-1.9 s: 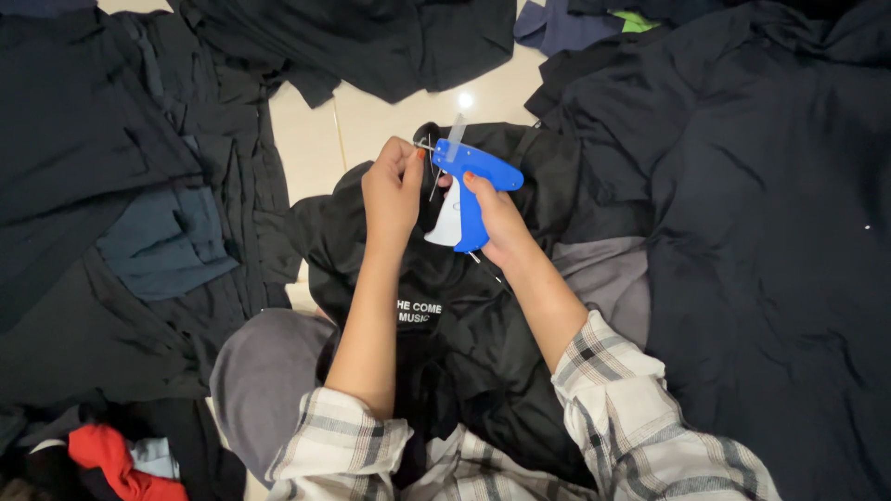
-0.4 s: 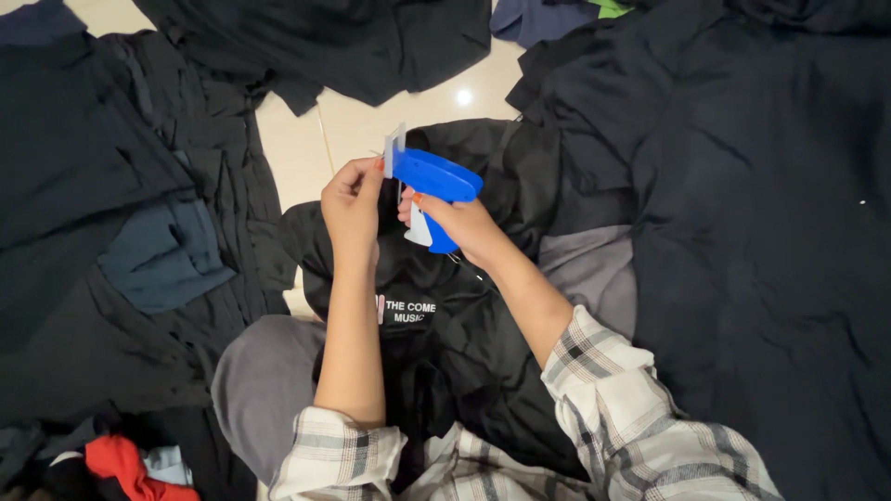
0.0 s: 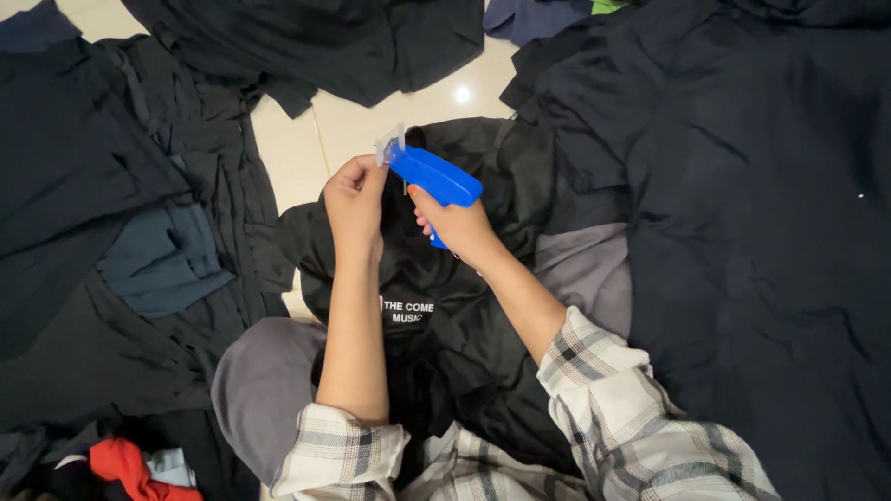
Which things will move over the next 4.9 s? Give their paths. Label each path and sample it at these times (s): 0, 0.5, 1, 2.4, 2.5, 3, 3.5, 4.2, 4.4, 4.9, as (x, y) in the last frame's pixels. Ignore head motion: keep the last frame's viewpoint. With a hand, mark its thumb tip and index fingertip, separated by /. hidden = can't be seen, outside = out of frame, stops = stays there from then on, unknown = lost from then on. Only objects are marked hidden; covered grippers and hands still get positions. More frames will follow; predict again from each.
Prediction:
left hand: (386, 161)/(390, 161) (363, 157)/(364, 150) (366, 160)/(367, 160) (359, 178)/(351, 164) (361, 180)/(347, 160) (358, 174)/(339, 151) (349, 164)/(333, 144) (360, 167)/(352, 149) (364, 166)/(360, 148) (368, 162)/(372, 153)
right hand: (408, 188)/(411, 205) (401, 197)/(395, 197) (404, 188)/(404, 194) (415, 186)/(410, 191) (409, 191)/(405, 195) (406, 196)/(400, 203) (418, 179)/(402, 195) stops

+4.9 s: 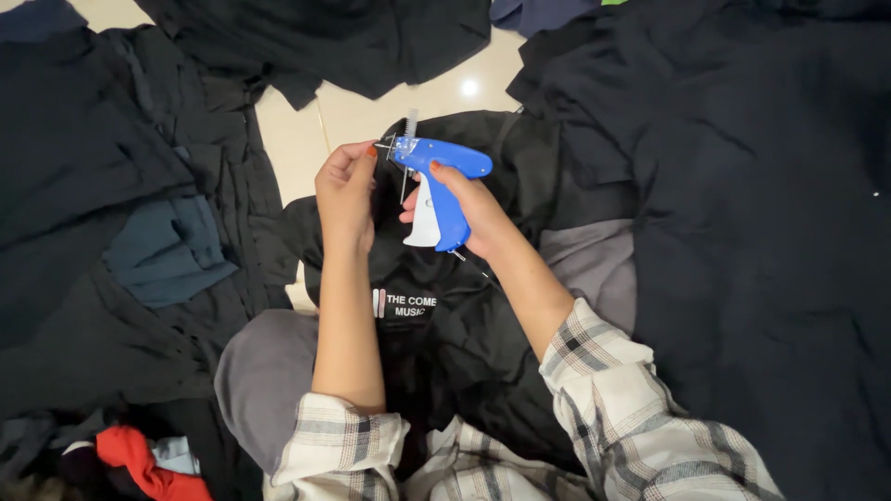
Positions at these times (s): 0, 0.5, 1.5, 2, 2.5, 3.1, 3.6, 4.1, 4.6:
blue and white tagging gun: (441, 174) (445, 172) (440, 173) (436, 173) (436, 173) (439, 166) (408, 171) (406, 174) (410, 178)
striped hang tag: (404, 185) (411, 181) (422, 186) (424, 187) (425, 184) (421, 169) (400, 177) (400, 177) (396, 185)
left hand: (372, 153)/(376, 144) (379, 153)/(384, 145) (367, 151)/(363, 135) (362, 154)/(362, 141) (374, 154)/(376, 144) (382, 152)/(381, 142) (365, 156)/(362, 145) stops
right hand: (428, 166)/(411, 182) (434, 164)/(419, 179) (434, 164)/(420, 183) (433, 165)/(419, 183) (435, 165)/(420, 181) (435, 160)/(423, 172) (395, 169)/(394, 180) (381, 186)/(384, 199) (387, 191)/(386, 198)

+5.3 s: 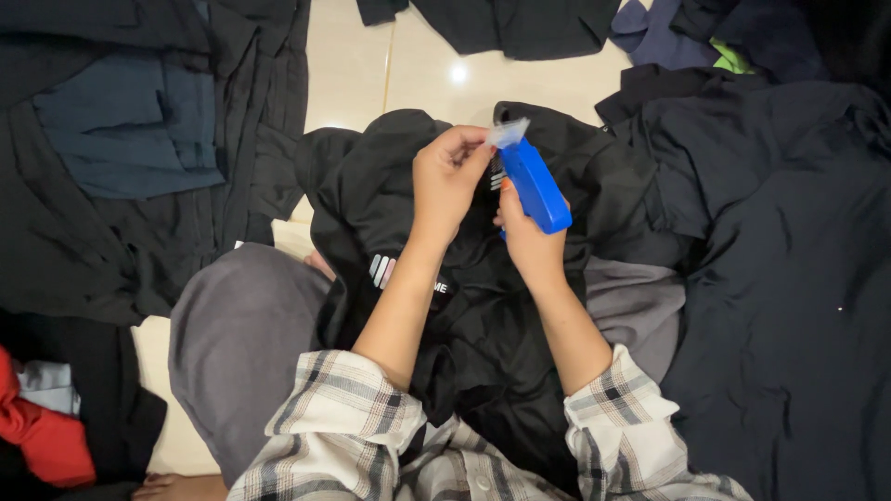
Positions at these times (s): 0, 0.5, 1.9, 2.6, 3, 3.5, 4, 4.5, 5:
blue and white tagging gun: (532, 184) (522, 185) (561, 223) outside outside outside stops
striped hang tag: (496, 173) (478, 168) (481, 167) (481, 167) (481, 167) (481, 167) (481, 167) (481, 167) (491, 141)
left hand: (491, 144)/(493, 134) (467, 129)/(469, 121) (451, 184)/(462, 165) outside outside outside (637, 400)/(657, 400) (420, 193)/(427, 183) (376, 179)/(368, 162)
right hand: (504, 184)/(502, 196) (494, 185)/(488, 188) (527, 224)/(528, 218) outside outside outside (700, 440)/(722, 410) (512, 222)/(512, 198) (536, 181)/(544, 173)

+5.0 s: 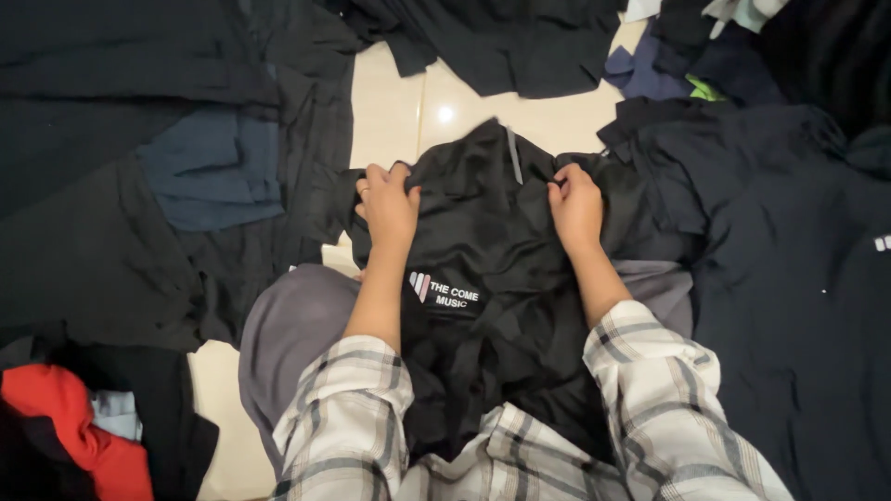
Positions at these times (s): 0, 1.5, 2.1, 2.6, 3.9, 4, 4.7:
black 'THE COME MUSIC' T-shirt: (494, 285) (853, 342) (855, 294) outside (842, 383) (824, 375) (837, 360)
striped hang tag: (514, 156) outside outside stops
left hand: (417, 193)/(410, 179) outside (662, 335)/(680, 293) (812, 498)/(860, 483) (692, 480)/(704, 482) outside (720, 189)/(713, 118)
right hand: (555, 187)/(561, 179) outside (720, 435)/(711, 432) outside unknown

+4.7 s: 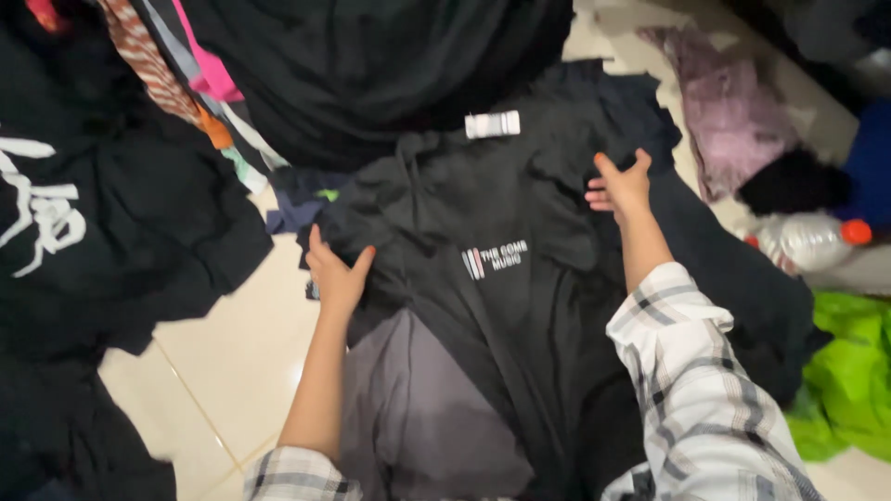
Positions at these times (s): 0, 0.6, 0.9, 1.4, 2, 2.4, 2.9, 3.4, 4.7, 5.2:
black 'THE COME MUSIC' T-shirt: (518, 295) (535, 251) (536, 257) (547, 260) (372, 267) stops
left hand: (370, 253)/(318, 226) (359, 225)/(348, 196) (499, 256)/(491, 219) (496, 278)/(483, 240) (547, 339)/(540, 302) (543, 335)/(539, 301) (542, 328)/(539, 296) (414, 338)/(375, 288) outside (4, 495)/outside
right hand: (598, 156)/(631, 153) (662, 65)/(699, 24) (536, 203)/(546, 168) (564, 237)/(571, 208) (546, 318)/(553, 285) (545, 311)/(551, 278) (547, 310)/(551, 278) (443, 306)/(435, 259) outside outside

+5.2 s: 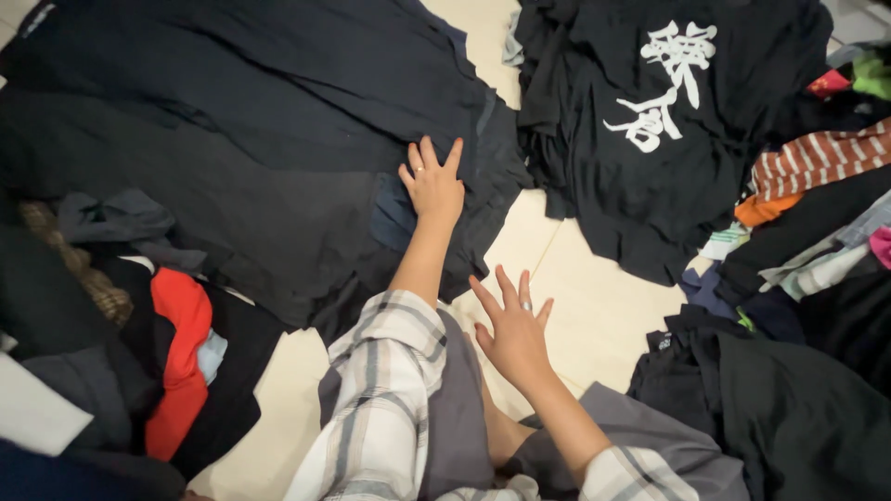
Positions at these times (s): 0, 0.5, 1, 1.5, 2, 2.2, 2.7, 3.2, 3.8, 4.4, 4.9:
plain dark navy garment: (251, 77) (260, 65) (271, 81) (288, 232) (437, 356) (581, 406) outside (590, 428) (549, 379) (752, 482) (776, 464)
left hand: (458, 184)/(459, 144) (430, 167)/(426, 155) (442, 188)/(451, 182) (510, 400)/(535, 398) (534, 451)/(562, 450) (474, 347)/(470, 309) (609, 466)/(603, 467) (532, 338)/(535, 323) (484, 311)/(481, 300) (508, 331)/(518, 316) (535, 255)/(540, 233)
right hand: (479, 330)/(470, 281) (489, 338)/(482, 291) (483, 320)/(486, 266) (472, 303)/(498, 255) (537, 354)/(535, 331) (608, 407)/(603, 387) outside outside/(619, 443) (570, 353)/(570, 338) outside outside

